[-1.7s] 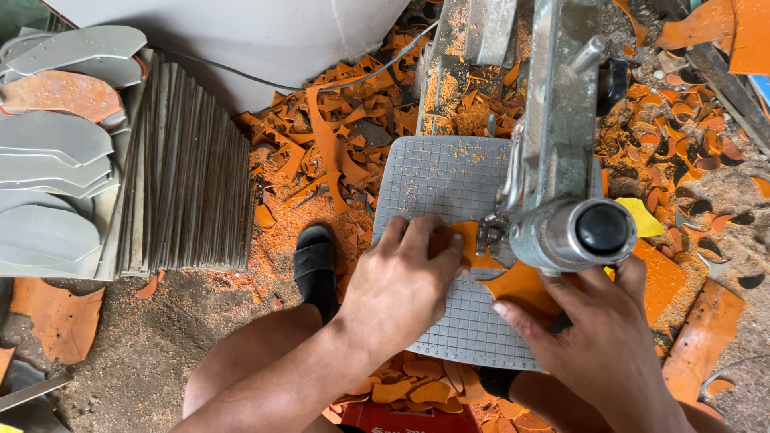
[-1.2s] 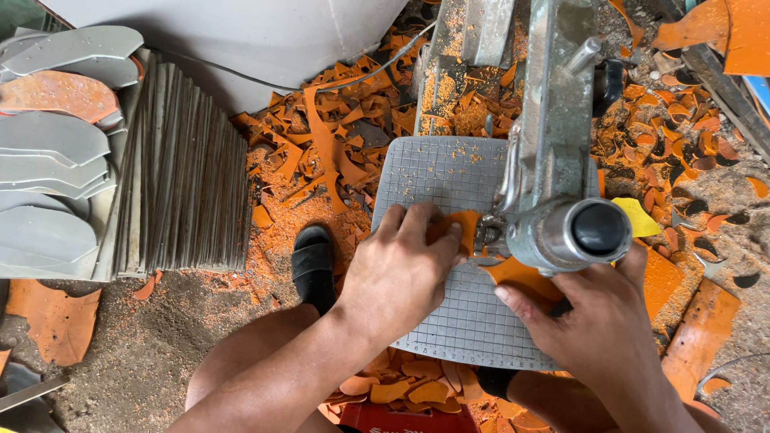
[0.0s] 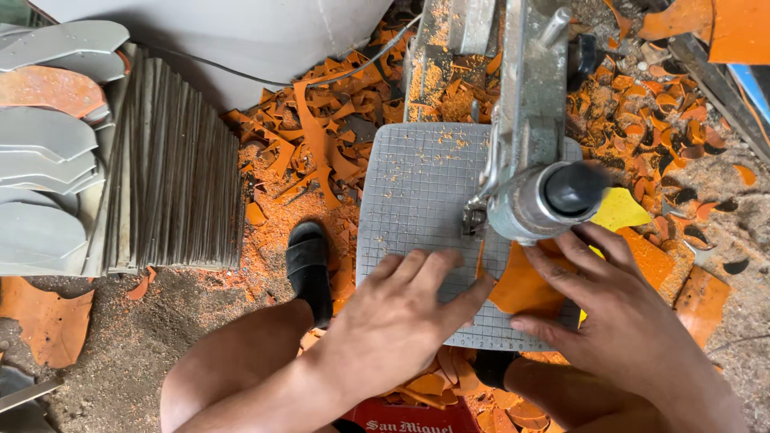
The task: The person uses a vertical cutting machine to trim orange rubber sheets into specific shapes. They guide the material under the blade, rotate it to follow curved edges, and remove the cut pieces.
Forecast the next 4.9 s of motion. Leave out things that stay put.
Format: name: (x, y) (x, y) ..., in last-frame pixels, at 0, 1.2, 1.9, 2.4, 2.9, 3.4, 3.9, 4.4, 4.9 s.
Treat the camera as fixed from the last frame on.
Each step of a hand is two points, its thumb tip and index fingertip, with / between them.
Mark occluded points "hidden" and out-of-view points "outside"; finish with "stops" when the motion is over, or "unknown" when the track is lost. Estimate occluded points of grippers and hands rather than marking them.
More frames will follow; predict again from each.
small orange rubber piece: (529, 283) (505, 246) (503, 237) (514, 240) (516, 249) (516, 250) (512, 251) (496, 277) (485, 292)
left hand: (446, 317)/(478, 282) (463, 311)/(451, 244) (463, 301)/(448, 229) (467, 297)/(450, 222) (461, 298)/(450, 224) (460, 298)/(449, 223) (458, 296)/(448, 222) (461, 328)/(451, 268) (496, 360)/(450, 274)
right hand: (519, 332)/(531, 249) (505, 274)/(522, 240) (494, 261)/(513, 215) (491, 260)/(518, 234) (521, 285)/(541, 258) (496, 286)/(537, 244) (486, 277)/(522, 234) (485, 336)/(523, 271) (515, 349)/(508, 298)

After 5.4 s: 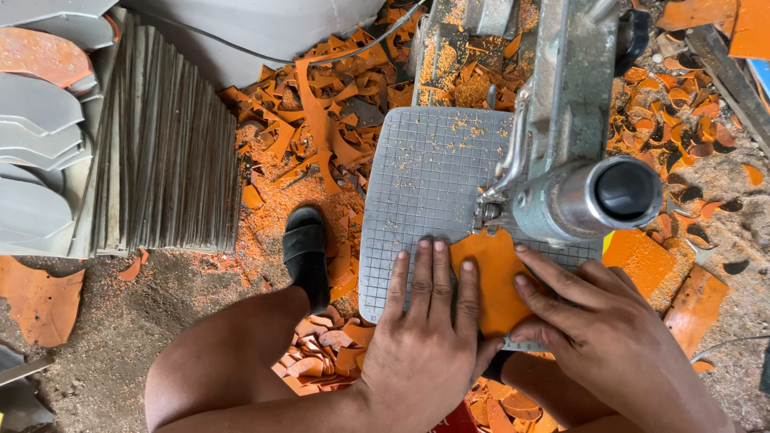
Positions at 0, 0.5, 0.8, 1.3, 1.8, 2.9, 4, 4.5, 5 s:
small orange rubber piece: (494, 279) (496, 274) (497, 270) (492, 263) (491, 253) (497, 229) (511, 225) (512, 235) (508, 233)
left hand: (500, 340)/(463, 263) (502, 330)/(466, 254) (502, 323)/(465, 246) (496, 322)/(457, 268) (489, 304)/(456, 252) (473, 263)/(463, 212) (468, 229)/(489, 181) (472, 214)/(496, 183) (484, 165)/(506, 156)
right hand: (529, 338)/(521, 286) (529, 330)/(524, 278) (528, 319)/(525, 276) (520, 313)/(523, 271) (516, 299)/(522, 255) (492, 270)/(515, 231) (503, 258)/(524, 230) (542, 270)/(525, 233) (502, 248)/(519, 225)

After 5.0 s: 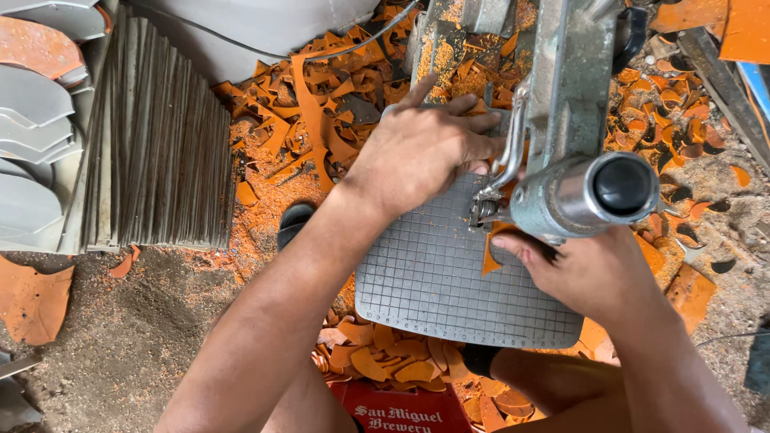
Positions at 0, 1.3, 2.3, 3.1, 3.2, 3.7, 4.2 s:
small orange rubber piece: (503, 231) (505, 239) (499, 236) (510, 196) (510, 194) (511, 184) hidden
left hand: (480, 163)/(502, 154) (452, 310)/(469, 279) (439, 293)/(455, 271) (445, 267)/(457, 248) (446, 266)/(457, 245) (448, 260)/(457, 243) (403, 98)/(377, 56)
right hand: (497, 246)/(514, 223) (527, 268)/(516, 253) (503, 257)/(509, 246) (500, 243)/(504, 226) (501, 241)/(507, 227) (504, 238)/(517, 201) (550, 125)/(556, 102)

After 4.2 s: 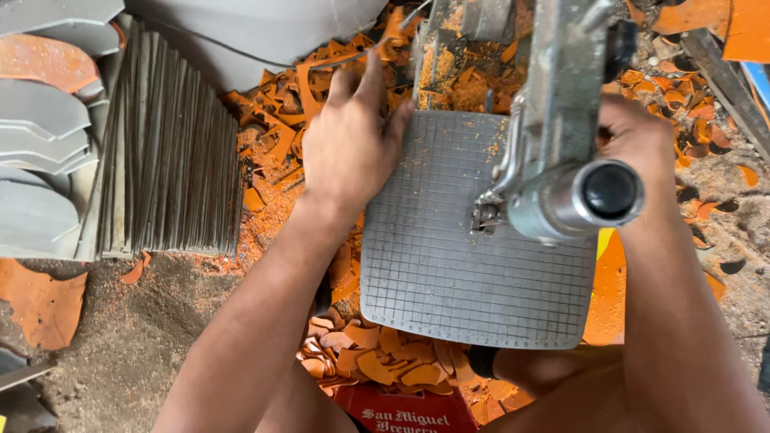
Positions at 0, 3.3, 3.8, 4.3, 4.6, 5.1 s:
long orange rubber sheet: hidden hidden (591, 308) (654, 310) (676, 234) (683, 218)
left hand: (405, 106)/(379, 65) (401, 393)/(405, 346) (508, 367)/(507, 333) (495, 382)/(491, 311) (438, 358)/(451, 318) (457, 341)/(457, 291)

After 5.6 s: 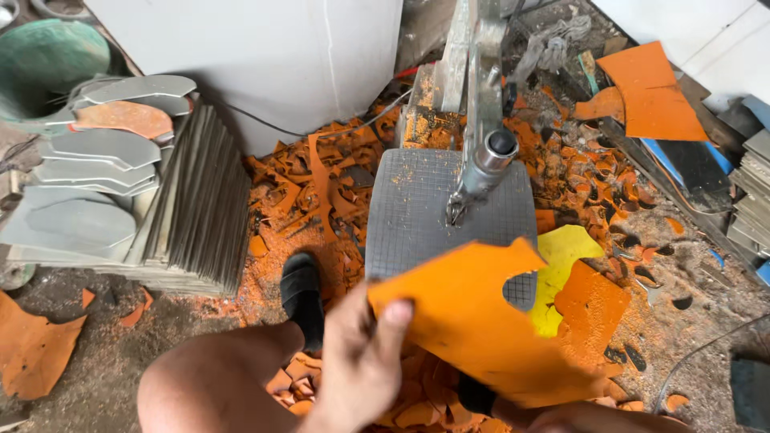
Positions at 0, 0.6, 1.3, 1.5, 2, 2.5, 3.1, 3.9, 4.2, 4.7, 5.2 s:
long orange rubber sheet: (487, 319) (387, 323) (371, 313) (368, 304) (347, 282) (351, 284) (342, 264) (335, 244) (341, 260) (355, 284) (383, 308)
left hand: (411, 306)/(417, 307) outside/(367, 314) (348, 429)/(353, 330) (335, 419)/(344, 327) (316, 359)/(337, 286) (328, 368)/(344, 291) (313, 342)/(341, 269) (317, 309)/(339, 243) (317, 329)/(341, 260) (349, 364)/(349, 281) (411, 384)/(371, 312)
right hand: (552, 377)/(549, 360) (406, 333)/(395, 347) (474, 303)/(480, 277) (466, 302)/(475, 276) (451, 291)/(462, 269) (459, 282)/(466, 263) (466, 284)/(467, 257) (464, 274)/(477, 250) (470, 270)/(488, 246) (460, 273)/(477, 255) (467, 252)/(474, 236)

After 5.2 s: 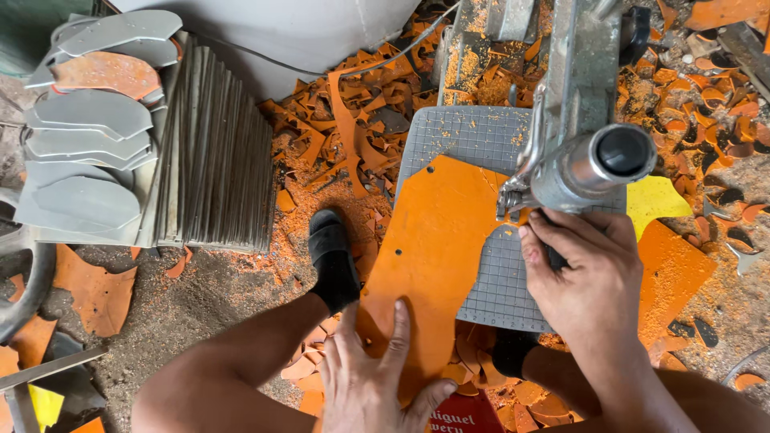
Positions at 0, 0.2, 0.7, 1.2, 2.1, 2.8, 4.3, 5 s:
long orange rubber sheet: (415, 295) (423, 297) (444, 302) (510, 335) (534, 332) (537, 325) (643, 323) (650, 325)
left hand: (446, 376)/(402, 295) (434, 366)/(413, 305) (427, 349)/(421, 296) (515, 431)/(488, 354) (464, 333)/(458, 257) (465, 322)/(461, 254) (478, 291)/(469, 222) (481, 276)/(473, 218)
right hand: (522, 233)/(533, 214) (523, 224)/(535, 206) (529, 209)/(538, 195) (472, 321)/(510, 245) (505, 368)/(536, 268) (511, 361)/(538, 261) (500, 307)/(542, 239) (500, 297)/(543, 233)

